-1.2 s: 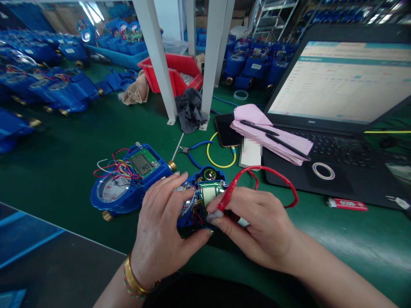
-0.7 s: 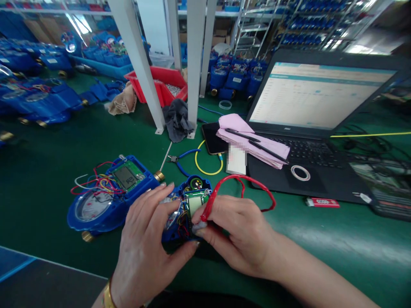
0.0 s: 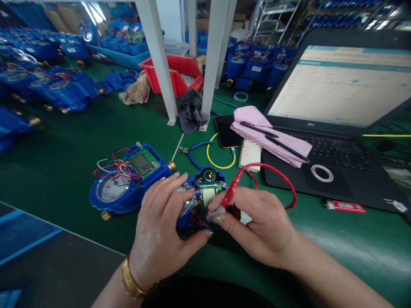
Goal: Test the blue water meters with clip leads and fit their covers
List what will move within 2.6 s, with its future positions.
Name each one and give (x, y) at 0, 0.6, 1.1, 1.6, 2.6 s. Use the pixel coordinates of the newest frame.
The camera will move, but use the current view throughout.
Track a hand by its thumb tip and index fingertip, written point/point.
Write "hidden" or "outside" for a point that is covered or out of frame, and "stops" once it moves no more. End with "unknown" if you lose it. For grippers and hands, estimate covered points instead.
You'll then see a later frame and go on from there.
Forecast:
red test lead with gray pin probe: (231, 188) (230, 189) (228, 189) (220, 194) (219, 194)
right hand: (217, 212)/(213, 215) (215, 214)/(211, 219) (214, 215)/(211, 218) (215, 219)/(212, 225) (217, 219)/(214, 226)

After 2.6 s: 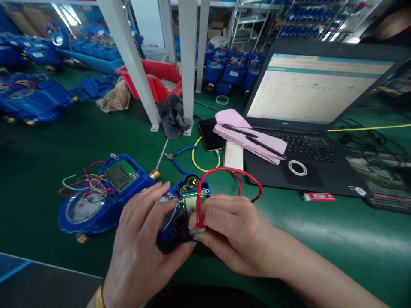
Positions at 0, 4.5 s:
red test lead with gray pin probe: (200, 204) (221, 226)
right hand: (197, 231)/(195, 238) (202, 221)/(194, 235)

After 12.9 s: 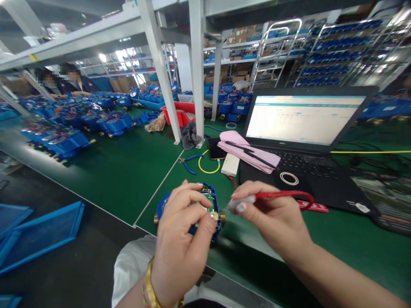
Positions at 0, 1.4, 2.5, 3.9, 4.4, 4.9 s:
red test lead with gray pin probe: (263, 196) (219, 200) (218, 208) (219, 205) (220, 209) (220, 214)
left hand: (203, 209)/(214, 232) (192, 226)/(193, 213) stops
right hand: (239, 200)/(238, 196) (202, 214)/(198, 215) (199, 215)/(197, 220) (203, 217)/(197, 216) (201, 219)/(197, 220) (199, 220)/(197, 221)

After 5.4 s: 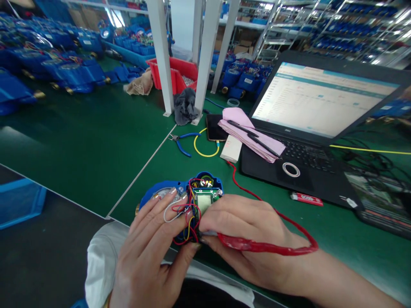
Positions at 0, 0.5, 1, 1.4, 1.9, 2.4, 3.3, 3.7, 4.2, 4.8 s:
red test lead with gray pin probe: (239, 243) (239, 245) (238, 234) (241, 231) (239, 218) (243, 215) (249, 254) (239, 237) (233, 222) (237, 194)
left hand: (186, 229)/(193, 219) (185, 234)/(193, 221) (189, 234)/(194, 222) (186, 231)/(193, 220) (191, 232)/(195, 224) (192, 235)/(193, 224) (187, 230)/(193, 218) (186, 228)/(192, 215) (188, 231)/(194, 218) (193, 233)/(194, 222)
right hand: (205, 236)/(202, 239) (205, 239)/(200, 242) (204, 236)/(204, 242) (211, 238)/(205, 245) (211, 232)/(202, 232) (213, 227)/(207, 230) (216, 241)/(203, 248) (212, 232)/(208, 244) (210, 230)/(202, 233) (213, 224)/(211, 223)

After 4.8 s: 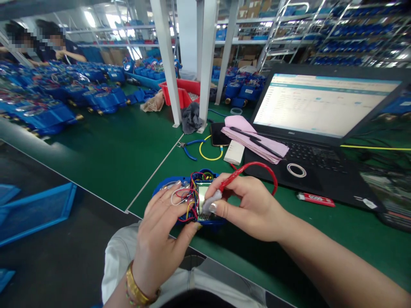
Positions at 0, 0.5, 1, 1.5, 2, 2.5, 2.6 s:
red test lead with gray pin probe: (227, 181) (246, 203) (289, 236) (269, 239) (265, 246) stops
red lighter: (316, 199) (316, 199) (316, 199) (314, 201) (306, 208) (297, 231) (298, 231)
left hand: (194, 216)/(195, 206) (198, 235)/(195, 225) (282, 257)/(300, 253) (276, 217)/(266, 218) (273, 217)/(263, 224) (271, 223)/(270, 238) (273, 224)/(271, 239)
right hand: (208, 204)/(207, 205) (217, 243)/(216, 228) outside/(265, 251) (305, 210)/(290, 198) (301, 211)/(295, 205) (288, 232)/(286, 224) (290, 235)/(288, 225)

